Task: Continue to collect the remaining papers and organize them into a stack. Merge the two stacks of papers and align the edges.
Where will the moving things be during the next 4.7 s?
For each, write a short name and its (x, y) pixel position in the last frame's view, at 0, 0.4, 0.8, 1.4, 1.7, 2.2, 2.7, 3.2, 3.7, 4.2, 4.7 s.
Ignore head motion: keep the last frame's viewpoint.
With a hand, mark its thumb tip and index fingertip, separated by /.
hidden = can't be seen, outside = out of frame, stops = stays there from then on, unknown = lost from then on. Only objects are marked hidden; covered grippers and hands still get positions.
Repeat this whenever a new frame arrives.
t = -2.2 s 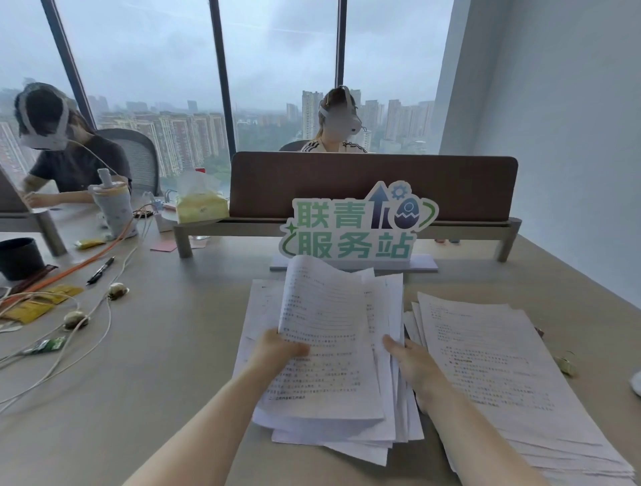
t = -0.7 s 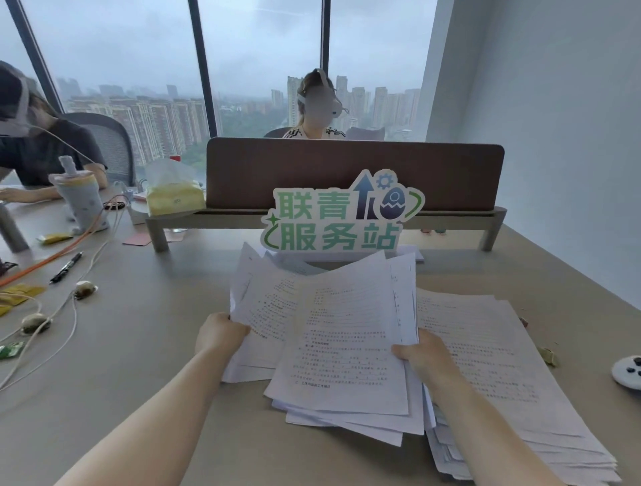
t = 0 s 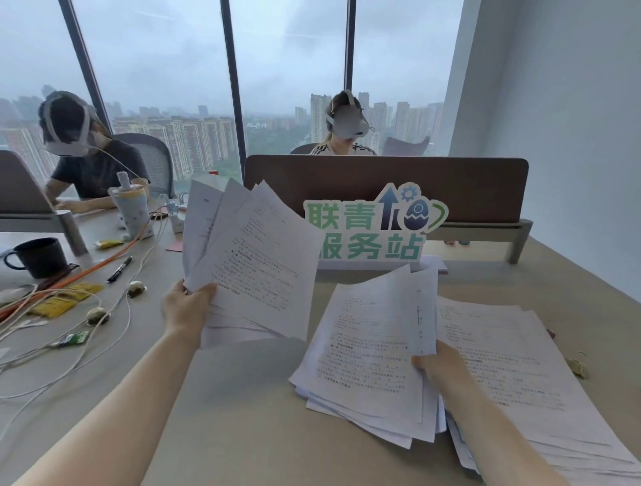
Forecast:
stack of printed papers: (371, 356) (365, 387) (341, 363) (348, 323) (351, 269) (353, 292) (448, 323) (508, 364) (512, 388) (506, 394) (487, 391)
loose printed sheets: (250, 263) (317, 322) hidden hidden hidden hidden hidden hidden hidden hidden hidden
left hand: (213, 287)/(206, 278) (268, 336)/(262, 333) (297, 360)/(294, 350) (298, 326)/(287, 314) (305, 282)/(297, 273) (313, 315)/(311, 309) (399, 327)/(399, 322) (448, 364)/(450, 362) (465, 380)/(461, 376) (449, 379)/(447, 374) (436, 380)/(430, 371)
right hand: (417, 365)/(413, 346) (390, 357)/(388, 351) (376, 358)/(379, 350) (382, 338)/(384, 321) (383, 299)/(384, 282) (387, 314)/(387, 305) (487, 326)/(492, 325) (542, 357)/(540, 347) (557, 382)/(556, 374) (548, 386)/(564, 374) (515, 383)/(530, 382)

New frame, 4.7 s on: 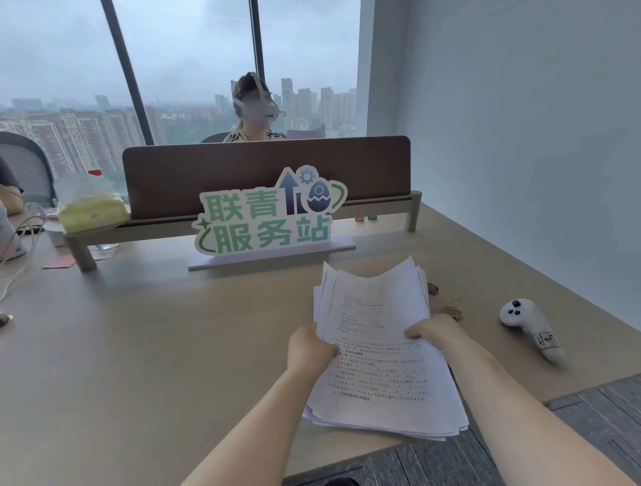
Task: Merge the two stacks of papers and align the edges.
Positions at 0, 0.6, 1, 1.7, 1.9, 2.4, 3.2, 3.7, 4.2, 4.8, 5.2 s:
stack of printed papers: (381, 349) (327, 296) (282, 238) (268, 272) (267, 273) (267, 253) (243, 328) (236, 325) (236, 308) (222, 312) (230, 314)
left hand: (334, 349)/(329, 342) (288, 297)/(280, 295) (244, 259)/(238, 258) (224, 266)/(214, 258) (235, 263)/(223, 257) (227, 267)/(215, 262) (231, 297)/(232, 289) (156, 286)/(138, 261) (163, 305)/(154, 299) (125, 269)/(127, 288) (122, 271)/(115, 287)
right hand: (403, 336)/(418, 332) (365, 287)/(363, 272) (320, 257)/(316, 247) (309, 255)/(313, 246) (304, 259)/(306, 248) (307, 266)/(316, 248) (309, 318)/(309, 301) (307, 316)/(309, 304) (303, 304)/(305, 296) (285, 283)/(288, 274) (285, 311)/(287, 304)

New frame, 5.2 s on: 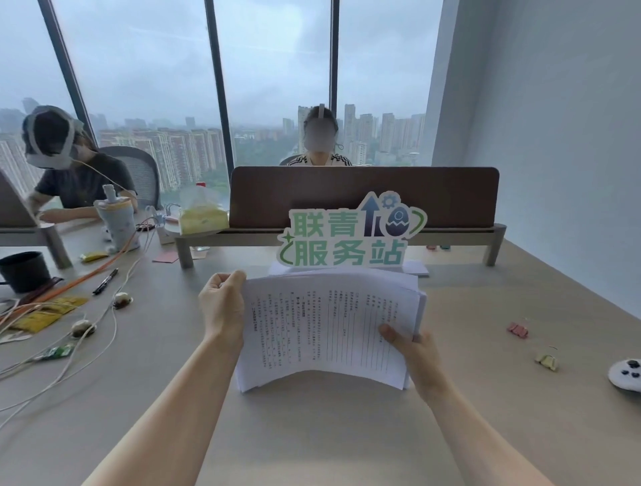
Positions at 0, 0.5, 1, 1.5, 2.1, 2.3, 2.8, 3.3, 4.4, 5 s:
stack of printed papers: (329, 325) (324, 326) (322, 328) (321, 330) (322, 323) (321, 331) (321, 333) (320, 331) (313, 334) (309, 299)
left hand: (243, 273)/(239, 286) (239, 269)/(242, 286) (238, 272)/(244, 280) (234, 279)/(248, 286) (262, 306)/(259, 299) (256, 299)/(251, 287) (263, 315)/(260, 305) (272, 337)/(268, 320) (265, 358)/(265, 335) (276, 336)/(268, 328)
right hand: (379, 330)/(379, 324) (390, 299)/(416, 258) (400, 298)/(403, 270) (409, 295)/(399, 280) (389, 313)/(384, 320) (387, 311)/(389, 303) (385, 317)/(381, 312) (381, 325)/(378, 323) (367, 349)/(366, 333) (382, 322)/(382, 314)

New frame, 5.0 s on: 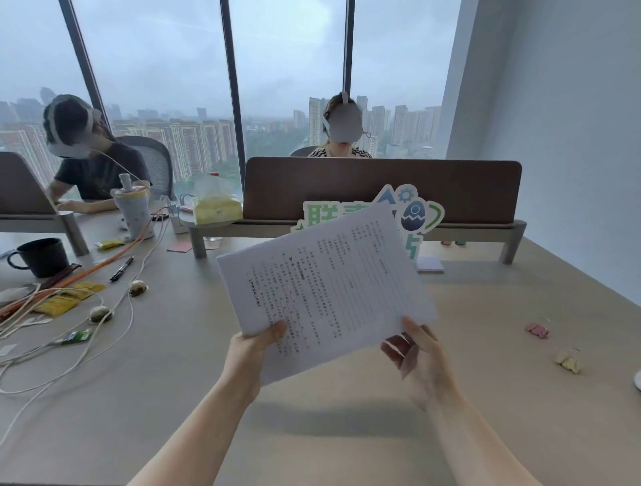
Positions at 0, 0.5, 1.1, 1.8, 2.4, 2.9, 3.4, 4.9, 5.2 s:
stack of printed papers: (325, 293) (368, 279) (356, 283) (350, 305) (352, 309) (360, 282) (360, 295) (437, 334) (454, 374)
left hand: (292, 328)/(283, 320) (285, 287)/(283, 285) (323, 284)/(318, 277) (310, 251)/(271, 198) (318, 251)/(288, 208) (329, 250)/(325, 246) (338, 293)/(330, 282) (406, 338)/(402, 336) (397, 316)/(414, 328)
right hand: (400, 318)/(399, 310) (406, 287)/(398, 284) (395, 285)/(388, 285) (419, 255)/(422, 214) (417, 254)/(423, 231) (404, 255)/(397, 257) (396, 283)/(393, 280) (484, 327)/(466, 316) (502, 367)/(480, 360)

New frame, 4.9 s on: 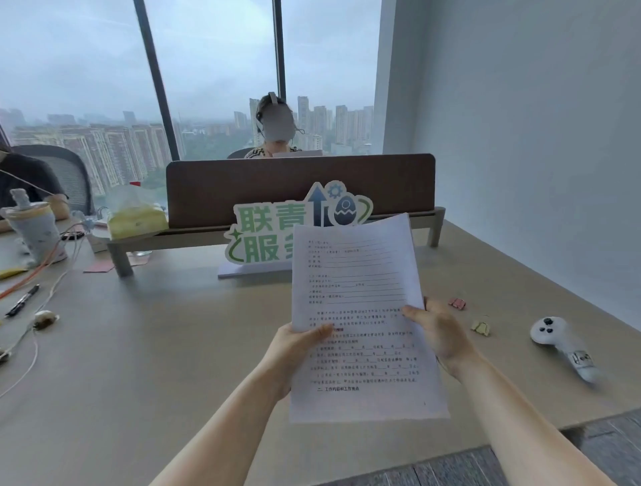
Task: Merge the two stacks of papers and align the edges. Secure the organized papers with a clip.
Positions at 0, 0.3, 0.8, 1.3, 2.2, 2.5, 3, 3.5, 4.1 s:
stack of printed papers: (363, 321) (383, 356) (389, 366) (386, 368) (390, 367) stops
pink binder clip: (458, 304) (458, 304) (458, 304) (458, 304) (453, 301) (446, 295) (368, 273) (344, 281) (345, 289)
left hand: (334, 329)/(332, 328) (328, 309)/(345, 318) (339, 302)/(351, 315) (339, 304)/(348, 316) (337, 307)/(348, 316) (338, 308)/(349, 318) (338, 308)/(348, 319) (340, 310)/(350, 317) (341, 313)/(352, 317)
right hand: (403, 308)/(387, 300) (423, 342)/(405, 339) (426, 354)/(412, 352) (432, 343)/(423, 344) (463, 295)/(464, 303) (451, 290)/(448, 297) (371, 275)/(367, 262) (346, 278)/(345, 273) (347, 283)/(347, 279)

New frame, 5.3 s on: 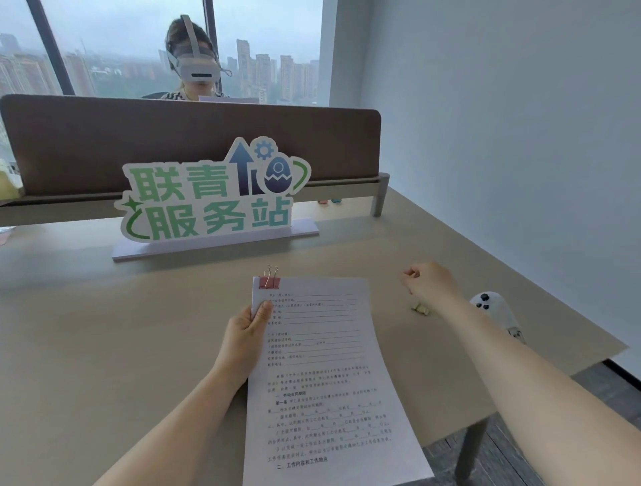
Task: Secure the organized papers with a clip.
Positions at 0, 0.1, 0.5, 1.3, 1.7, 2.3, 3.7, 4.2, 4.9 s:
stack of printed papers: (324, 375) (324, 375) (322, 376) (324, 374) (323, 368) (322, 366) (254, 372) (152, 378) outside
pink binder clip: (268, 282) (271, 282) (271, 282) (270, 282) (270, 282) (268, 281) (168, 284) (62, 286) outside
yellow binder clip: (421, 309) (421, 309) (421, 308) (369, 278) (341, 272) (342, 281) (270, 265) (194, 264) (55, 273)
left hand: (269, 305)/(282, 312) (269, 305)/(282, 314) (270, 306)/(282, 314) (269, 305)/(282, 313) (269, 305)/(282, 312) (267, 304)/(281, 310) (175, 304)/(196, 313) (45, 409)/(66, 407) outside
right hand: (410, 278)/(409, 288) (425, 286)/(423, 298) (426, 297)/(426, 310) (371, 278)/(369, 261) (343, 268)/(340, 265) (345, 273)/(341, 268) (302, 342)/(288, 337) (217, 344)/(203, 338) (65, 341)/(65, 352)

